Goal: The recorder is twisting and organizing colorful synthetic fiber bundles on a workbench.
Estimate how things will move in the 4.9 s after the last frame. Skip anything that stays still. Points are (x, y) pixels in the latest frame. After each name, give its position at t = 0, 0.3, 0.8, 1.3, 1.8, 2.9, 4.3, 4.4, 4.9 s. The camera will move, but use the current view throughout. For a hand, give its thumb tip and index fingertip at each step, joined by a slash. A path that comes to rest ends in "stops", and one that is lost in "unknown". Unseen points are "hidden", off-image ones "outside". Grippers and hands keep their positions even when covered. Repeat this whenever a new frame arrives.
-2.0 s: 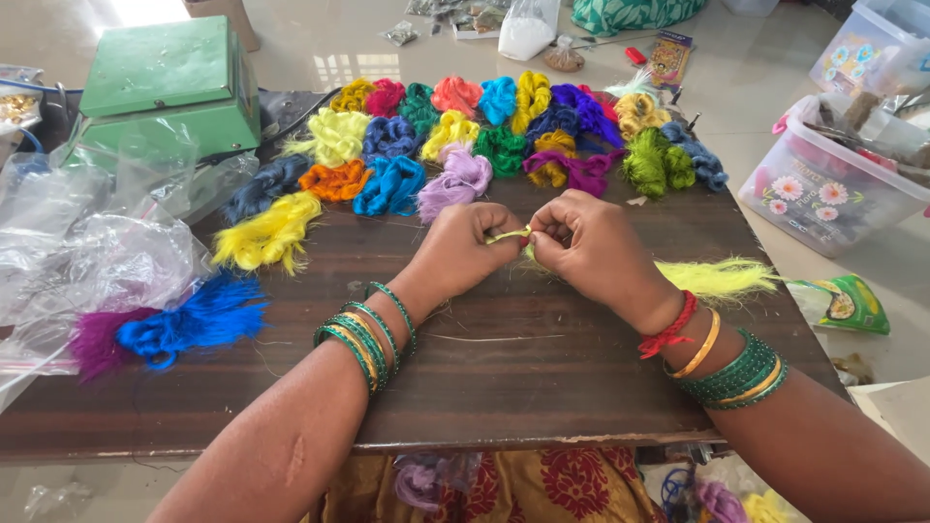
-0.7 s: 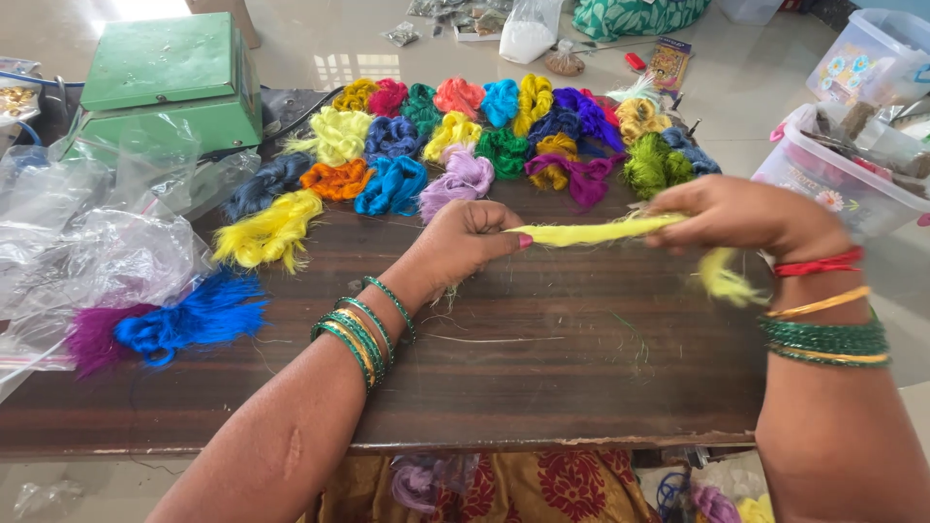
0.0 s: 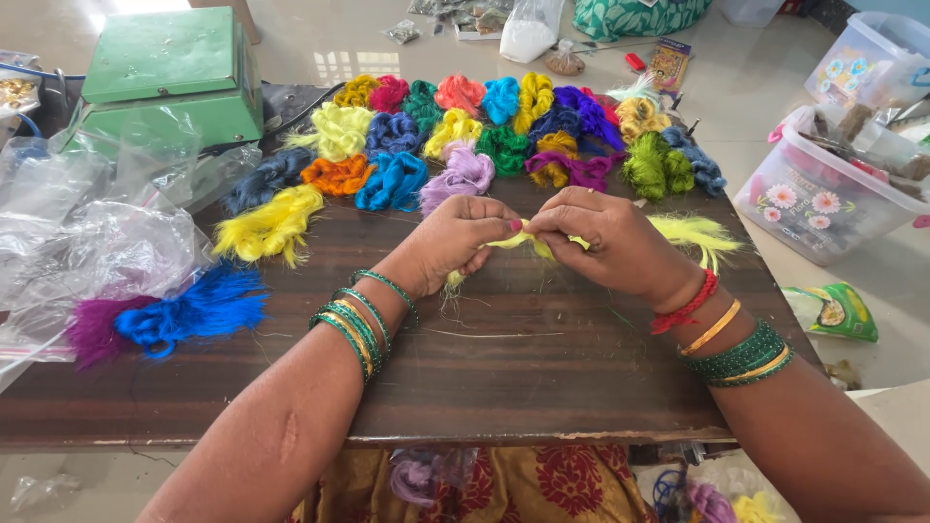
right hand: (542, 243)/(532, 230) (537, 248)/(531, 233) (555, 232)/(554, 225) (539, 253)/(528, 240) (554, 229)/(554, 216) (536, 239)/(526, 219) (539, 233)/(533, 231) (540, 233)/(532, 233) (551, 233)/(546, 232)

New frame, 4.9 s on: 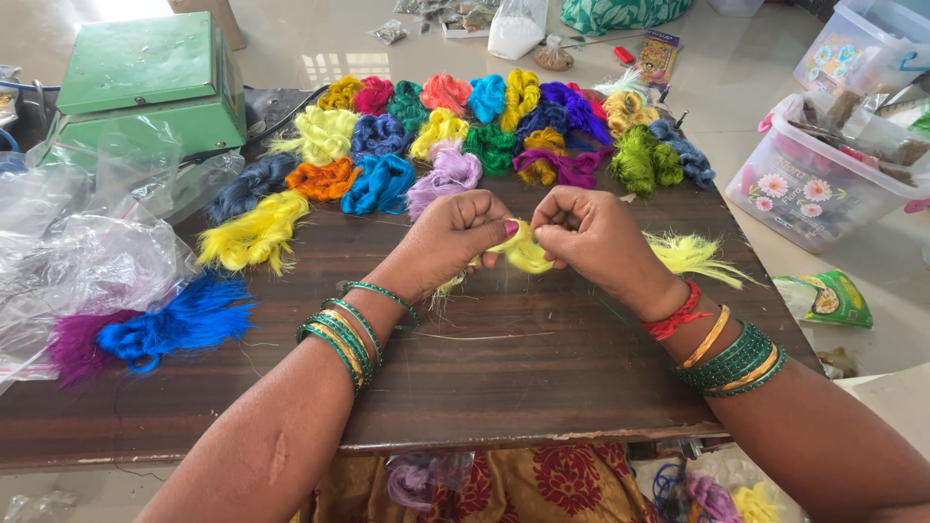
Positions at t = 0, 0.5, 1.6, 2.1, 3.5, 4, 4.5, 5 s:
long pale yellow fiber bundle: (529, 257) (528, 254) (539, 252) (533, 256) (557, 237) (546, 262) (676, 285) (691, 289)
left hand: (515, 227)/(511, 231) (511, 220)/(510, 224) (512, 219)/(510, 224) (511, 218)/(513, 227) (500, 217)/(502, 221) (508, 228)/(507, 232) (532, 252)/(530, 253) (520, 247)/(520, 236)
right hand: (541, 232)/(536, 231) (536, 235)/(529, 231) (564, 217)/(561, 217) (540, 239)/(520, 232) (571, 241)/(597, 161) (554, 253)/(523, 219) (852, 287)/(813, 261) (515, 286)/(499, 178)

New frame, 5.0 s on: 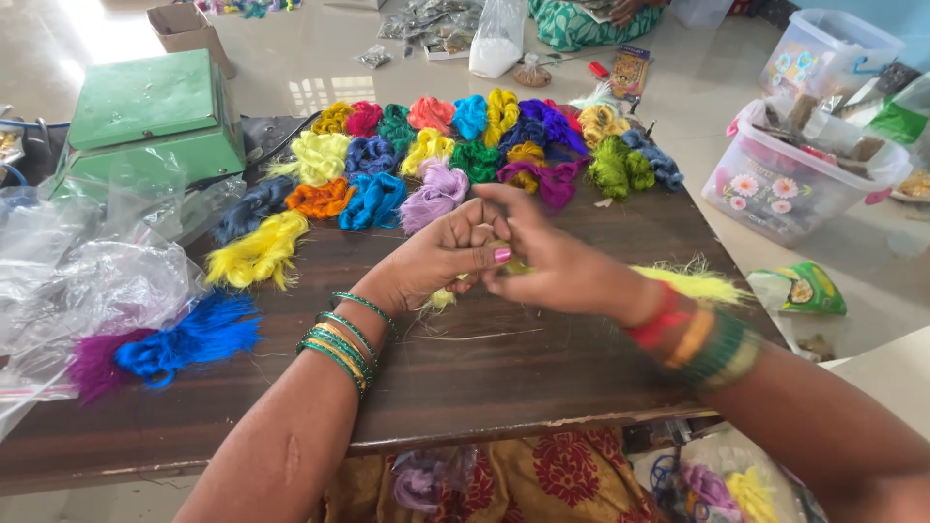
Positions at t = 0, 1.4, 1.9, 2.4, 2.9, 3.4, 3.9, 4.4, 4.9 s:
long pale yellow fiber bundle: (661, 279) (600, 278) (584, 289) (558, 269) (555, 261) (546, 263) (532, 264) stops
left hand: (507, 251)/(506, 241) (485, 258)/(501, 234) (478, 273)/(502, 225) (470, 241)/(486, 216) (486, 225)/(465, 205) (478, 212)/(482, 203) (467, 205)/(470, 195) (480, 216)/(475, 206) (473, 208)/(473, 199)
right hand: (504, 286)/(484, 189) (777, 328)/(788, 311) (588, 254)/(560, 232) (492, 248)/(485, 234) (502, 222)/(509, 211) (506, 206)/(506, 194) (505, 207)/(507, 189) (493, 216)/(487, 199) (509, 202)/(509, 190)

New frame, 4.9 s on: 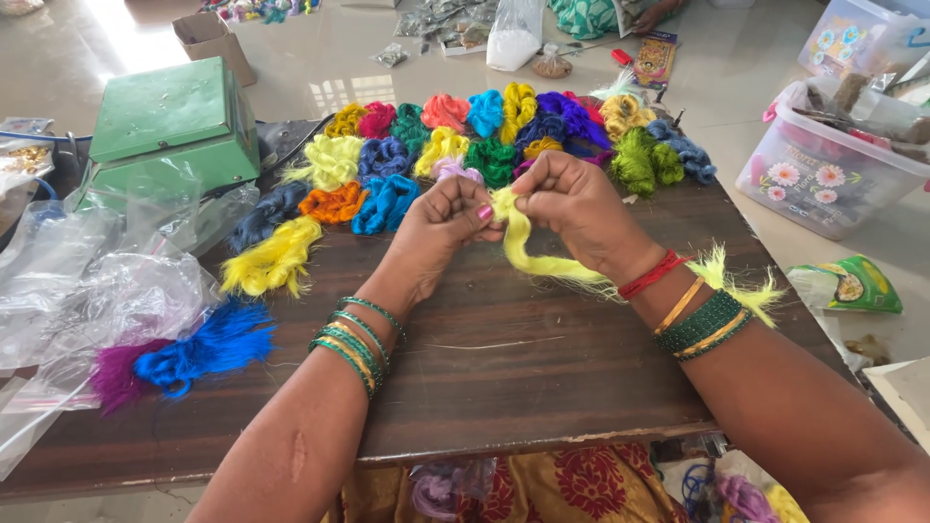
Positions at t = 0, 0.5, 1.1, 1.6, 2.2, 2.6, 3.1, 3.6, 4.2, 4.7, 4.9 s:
long pale yellow fiber bundle: (552, 267) (548, 268) (550, 267) (550, 267) (546, 267) (543, 269) (538, 270) (544, 272) (536, 273) (510, 257) (502, 256)
left hand: (487, 209)/(487, 199) (492, 235)/(494, 209) (496, 233)/(493, 212) (497, 230)/(490, 219) (490, 221)/(492, 208) (486, 217)/(489, 217) (485, 229)/(479, 214) (483, 225)/(486, 217) (478, 223)/(478, 211) (483, 214)/(472, 203) (479, 208)/(469, 200)
right hand: (525, 203)/(524, 190) (518, 208)/(496, 171) (537, 191)/(528, 193) (556, 186)/(547, 184) (577, 174)/(575, 179) (578, 180)/(570, 183) (505, 222)/(498, 213) (514, 216)/(521, 208) (504, 225)/(494, 213) (534, 184)/(528, 174) (517, 225)/(514, 206)

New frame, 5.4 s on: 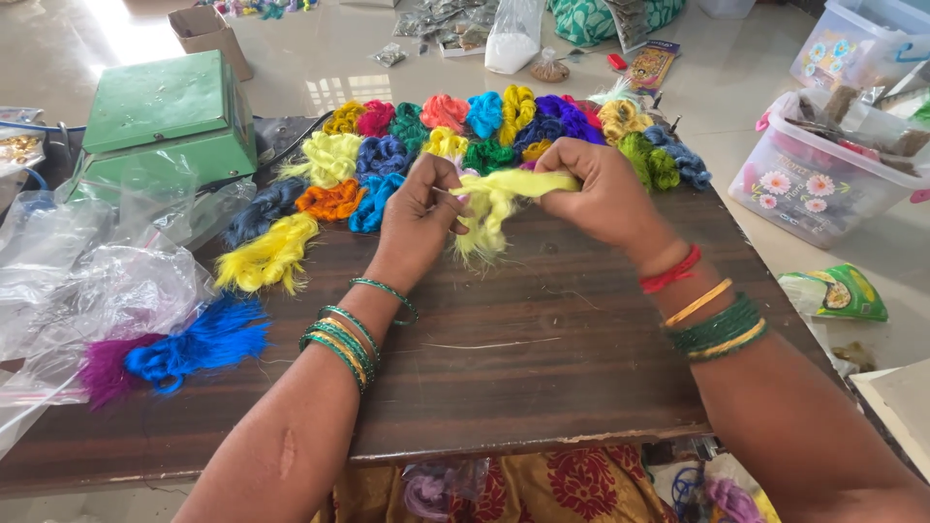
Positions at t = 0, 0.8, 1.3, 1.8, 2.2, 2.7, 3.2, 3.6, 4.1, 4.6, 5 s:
long pale yellow fiber bundle: (497, 198) (509, 201) (544, 202) (526, 295) (548, 262) (557, 250) (524, 292) (528, 286) (529, 270) (507, 244) (520, 205)
left hand: (467, 196)/(458, 188) (473, 203)/(464, 195) (455, 196)/(441, 179) (439, 202)/(429, 180) (416, 181)/(410, 171) (408, 182)/(398, 179) (486, 227)/(476, 218) (490, 234)/(478, 233) (482, 215)/(489, 207) (466, 180)/(460, 188) (452, 180)/(435, 171)
right hand: (541, 185)/(541, 172) (570, 177)/(548, 179) (618, 211)/(582, 203) (595, 316)/(584, 344) (567, 246)/(537, 258) (690, 191)/(663, 188) (488, 251)/(489, 205) (493, 244)/(494, 225) (528, 227)/(509, 218) (544, 211)/(539, 212) (601, 138)/(614, 157)

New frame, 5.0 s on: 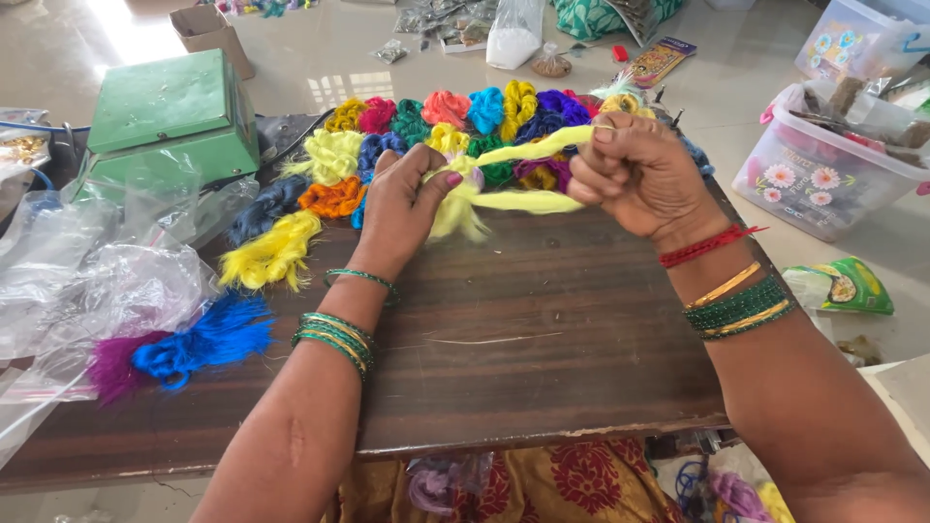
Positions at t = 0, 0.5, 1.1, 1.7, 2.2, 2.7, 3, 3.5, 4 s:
long pale yellow fiber bundle: (523, 200) (604, 119) (538, 223) (609, 239) (570, 225) (606, 304) (641, 293) (558, 288) (550, 278)
left hand: (454, 176)/(437, 167) (416, 152)/(410, 162) (484, 213)/(494, 197) (488, 223)/(487, 217) (450, 247)/(444, 236) (412, 295)/(405, 298) (413, 281)/(410, 286) (460, 278)/(473, 211) (457, 233)/(465, 210)
right hand: (604, 133)/(617, 152) (708, 111)/(699, 141) (527, 242)/(514, 136) (683, 194)/(670, 113) (631, 225)/(614, 235) (691, 255)/(669, 214) (436, 310)/(417, 258) (482, 251)/(473, 248) (506, 208)/(496, 189)

